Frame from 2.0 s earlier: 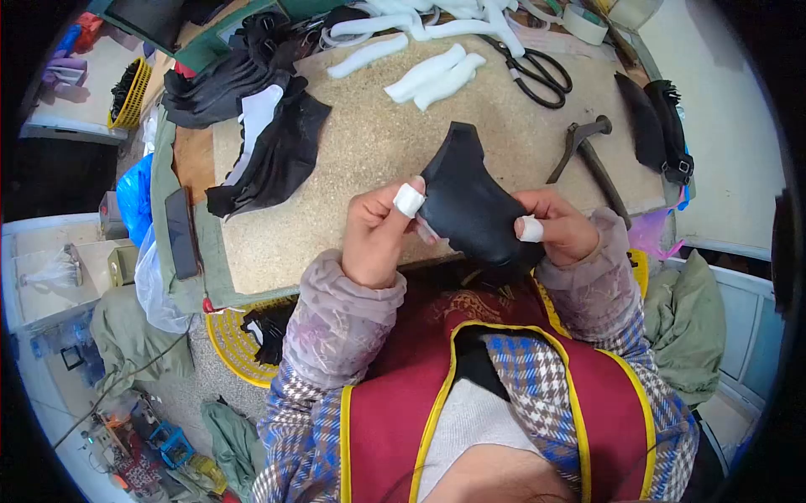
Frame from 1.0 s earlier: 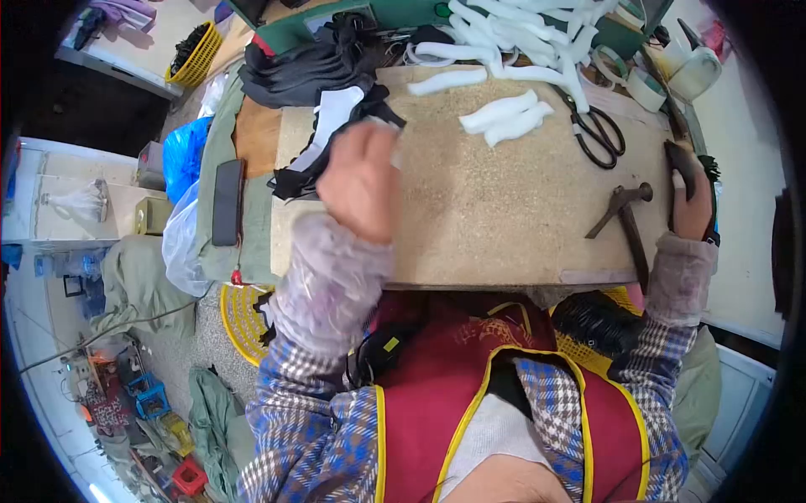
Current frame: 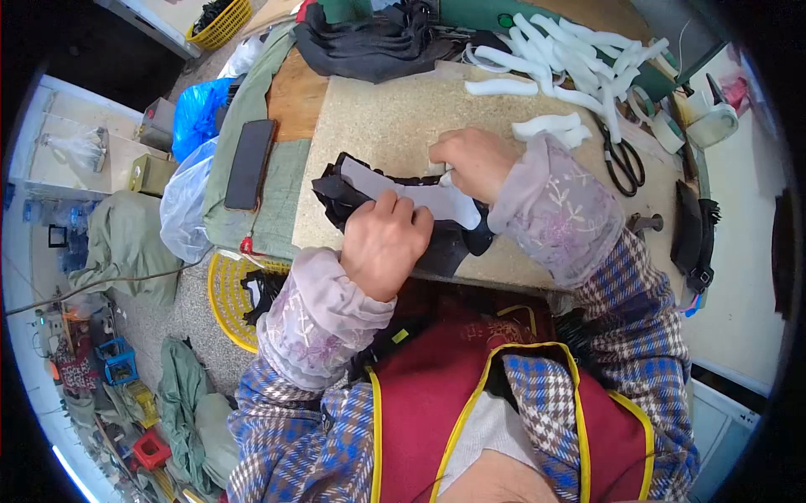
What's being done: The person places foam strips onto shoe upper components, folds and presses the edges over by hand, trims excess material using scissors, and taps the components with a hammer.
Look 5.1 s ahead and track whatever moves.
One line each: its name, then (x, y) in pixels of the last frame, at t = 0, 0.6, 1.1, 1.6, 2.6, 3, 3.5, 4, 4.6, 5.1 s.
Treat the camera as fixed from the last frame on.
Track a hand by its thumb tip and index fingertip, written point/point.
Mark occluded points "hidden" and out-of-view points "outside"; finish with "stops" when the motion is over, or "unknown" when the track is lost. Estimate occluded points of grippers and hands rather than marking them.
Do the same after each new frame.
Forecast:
stack of black shoe uppers with white lining: (409, 214) (415, 207) (404, 181) (390, 166) (346, 169) (365, 134) (351, 130) stops
black shoe upper with white lining and buckle: hidden hidden hidden hidden hidden (401, 299) (302, 288) (515, 246) (524, 223) (524, 223)
left hand: (412, 233)/(413, 225) (391, 195)/(410, 182) (397, 209)/(413, 189) (408, 220)/(409, 215) (382, 228)/(382, 223) (379, 303)/(375, 297) (225, 265)/(278, 283) (399, 197)/(445, 202) (408, 204)/(407, 197) (605, 322)/(583, 322)
right hand: (458, 171)/(446, 167) (494, 257)/(488, 247) (436, 174)/(434, 168) (429, 156)/(425, 149) (394, 179)/(351, 135) (412, 97)/(363, 81) (397, 166)/(374, 126) (560, 248)/(560, 207) (587, 141)/(575, 119) (547, 238)/(499, 255)

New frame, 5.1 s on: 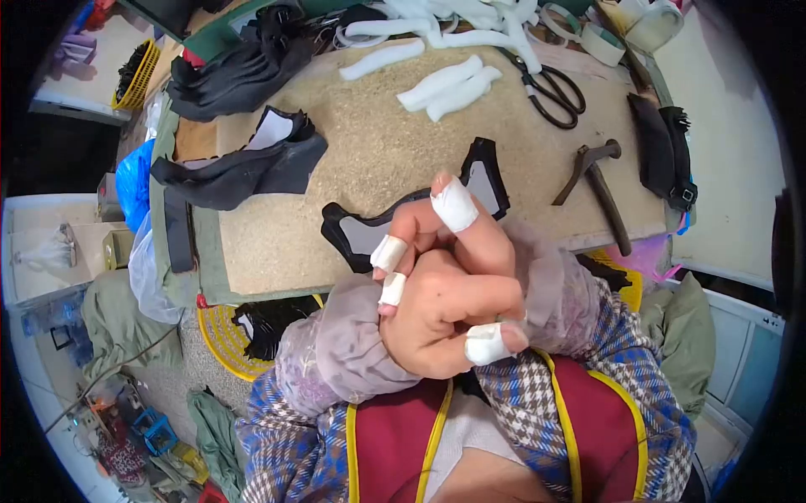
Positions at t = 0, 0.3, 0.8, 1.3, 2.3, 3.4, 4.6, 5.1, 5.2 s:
black shoe upper with white lining and buckle: (409, 216) (409, 216) (426, 231) (423, 233) (433, 236) (425, 244) (435, 241) (431, 241) (428, 242)
hammer with wooden handle: (598, 186) (598, 186) (578, 141) (486, 165) (585, 145) stops
white foam strip: (440, 80) (440, 80) (440, 80) (440, 80) (448, 78) (425, 214) (450, 204) (446, 204) (442, 205)
left hand: (521, 332)/(499, 329) (473, 278)/(461, 246) (437, 275)/(440, 253) (438, 274)/(438, 258) (397, 102)/(404, 86) (378, 288)/(382, 264) (418, 218)/(421, 206) (425, 205)/(419, 196) (420, 206)/(419, 195)
right hand: (406, 251)/(365, 280) (539, 173)/(531, 129) (556, 159)/(548, 126) (462, 206)/(455, 190) (516, 113)/(502, 96) (477, 205)/(462, 198) (465, 263)/(461, 246) (467, 260)/(464, 238) (464, 257)/(458, 236)

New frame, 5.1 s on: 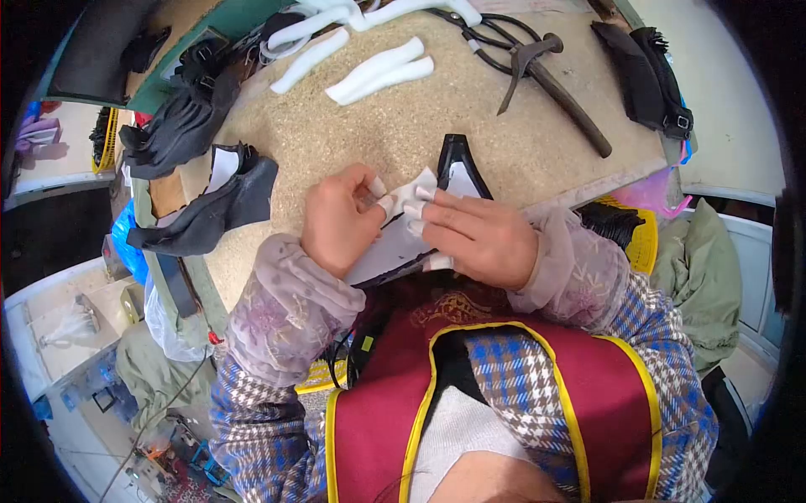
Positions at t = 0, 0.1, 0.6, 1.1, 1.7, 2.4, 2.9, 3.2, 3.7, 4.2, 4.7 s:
black shoe upper with white lining and buckle: (403, 235) (401, 237) (389, 277) (389, 249) (399, 231) (371, 257) (381, 245) (381, 246) (385, 249) (392, 247) (401, 242)
white foam strip: (401, 199) (397, 200) (328, 278) (384, 233) hidden hidden hidden hidden hidden hidden hidden
left hand: (385, 202)/(376, 194) (380, 204)/(376, 193) (362, 212)/(384, 217) (372, 240)/(371, 203) (362, 221)/(357, 205) (380, 272)/(375, 270) (375, 269)/(372, 261) (385, 268)/(385, 261) (409, 265)/(406, 256) (424, 268)/(420, 253) (434, 267)/(432, 254)
right hand: (439, 251)/(428, 229) (436, 248)/(423, 228) (433, 305)/(383, 280) (427, 270)/(399, 260) (404, 214)/(389, 195) (392, 224)/(368, 204) (425, 220)/(428, 212) (426, 226)/(430, 214) (447, 207)/(444, 192) (450, 211)/(450, 196) (439, 199)/(445, 187)

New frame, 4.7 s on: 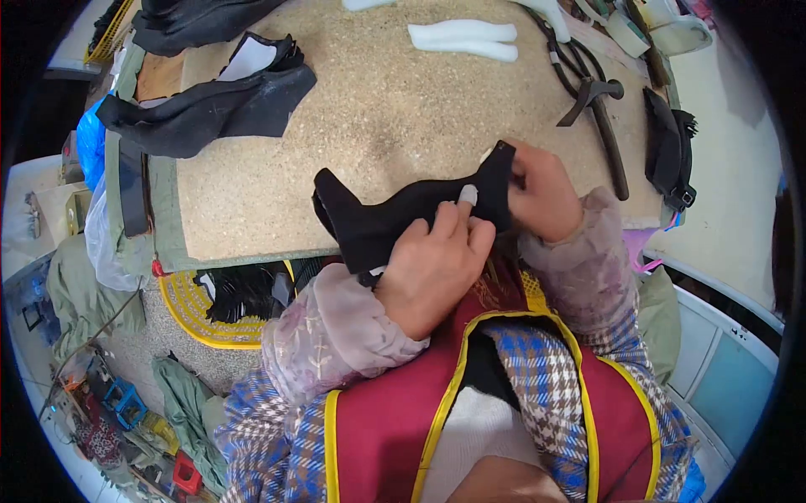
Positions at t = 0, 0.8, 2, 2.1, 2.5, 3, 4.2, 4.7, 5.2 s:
black shoe upper with white lining and buckle: (416, 211) (413, 213) (415, 206) (411, 206) (400, 204) (396, 206) (392, 214) (397, 210) (396, 218)
left hand: (461, 247)/(465, 233) (462, 265)/(466, 251) (355, 209)/(369, 181) (348, 206)/(362, 188) (332, 201)/(340, 190) (307, 201)/(326, 185) (308, 190)/(293, 202) (325, 204)/(309, 162) (379, 257)/(385, 227)
right hand: (487, 180)/(493, 171) (450, 219)/(435, 190) (414, 230)/(417, 217) (410, 235)/(410, 220) (402, 243)/(399, 228) (396, 245)/(390, 237) (378, 259)/(369, 245) (376, 263)/(372, 245) (434, 240)/(420, 217)

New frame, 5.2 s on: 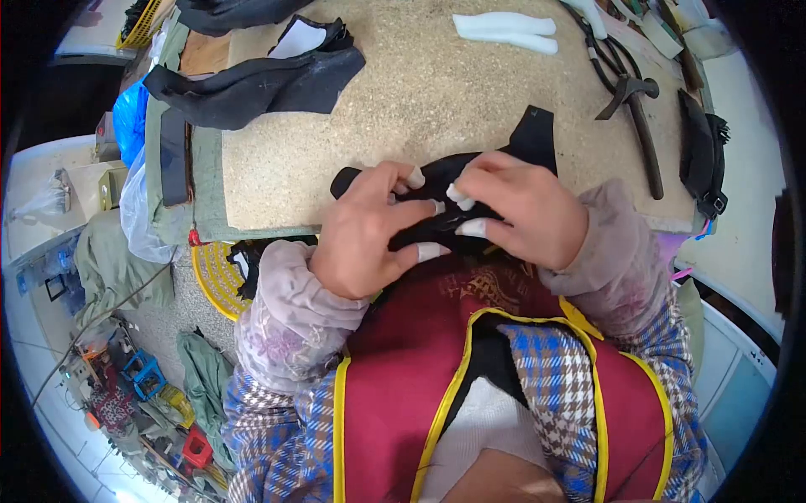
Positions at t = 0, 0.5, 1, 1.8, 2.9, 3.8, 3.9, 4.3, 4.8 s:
black shoe upper with white lining and buckle: (441, 195) (448, 185) (457, 186) (460, 183) (486, 163) (459, 169) (459, 168) (447, 151) (467, 133)
hammer with wooden handle: (639, 124) (639, 124) (639, 124) (639, 124) (632, 107) (500, 181) (521, 153) (654, 128) (628, 160)
left hand: (421, 232)/(430, 203) (467, 222)/(468, 208) (464, 231)/(467, 219) (485, 232)/(502, 208) (443, 242)/(458, 210) (456, 254)/(456, 232) (455, 251)/(454, 231) (408, 216)/(417, 198) (423, 163)/(425, 122)
right hand: (476, 218)/(464, 194) (521, 230)/(497, 181) (564, 198)/(540, 192) (547, 207)/(543, 187) (634, 124)/(639, 86) (481, 200)/(464, 180) (506, 178)/(489, 165) (626, 133)/(620, 92) (598, 163)/(610, 126)

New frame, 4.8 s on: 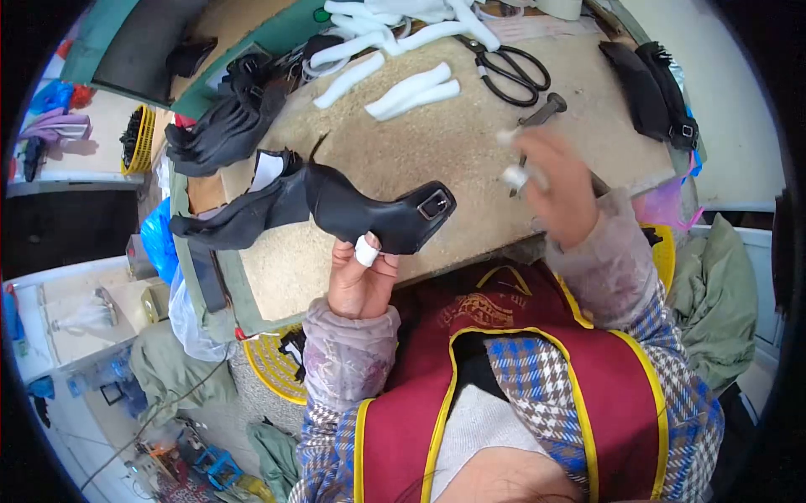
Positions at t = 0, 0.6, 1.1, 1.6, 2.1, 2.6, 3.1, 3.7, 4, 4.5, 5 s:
stack of black shoe uppers with white lining: (249, 205) (249, 205) (249, 205) (249, 205) (249, 205) (249, 205) (249, 205) (249, 205) (259, 202) (310, 248) (292, 248)
black shoe upper with white lining and buckle: (371, 216) (386, 219) (400, 229) (382, 230) (409, 176) (430, 200) (484, 229) (635, 90) stops
left hand: (365, 243)/(357, 213) (349, 250)/(345, 242) (414, 268)/(411, 266) (398, 244)/(400, 238) (378, 233)/(425, 258) (385, 225)/(382, 200) (395, 205)/(411, 205) (366, 229)/(367, 219) (248, 216)/(246, 197) (303, 256)/(288, 230) (332, 271)/(328, 264)
right hand: (514, 175)/(506, 139) (431, 234)/(423, 216) (425, 226)/(416, 227) (426, 245)/(426, 226) (461, 157)/(434, 162) (513, 186)/(478, 176) (565, 214)/(547, 198) (665, 138)/(653, 145) (625, 120)/(614, 115) (345, 220)/(331, 219) (331, 214)/(320, 217)

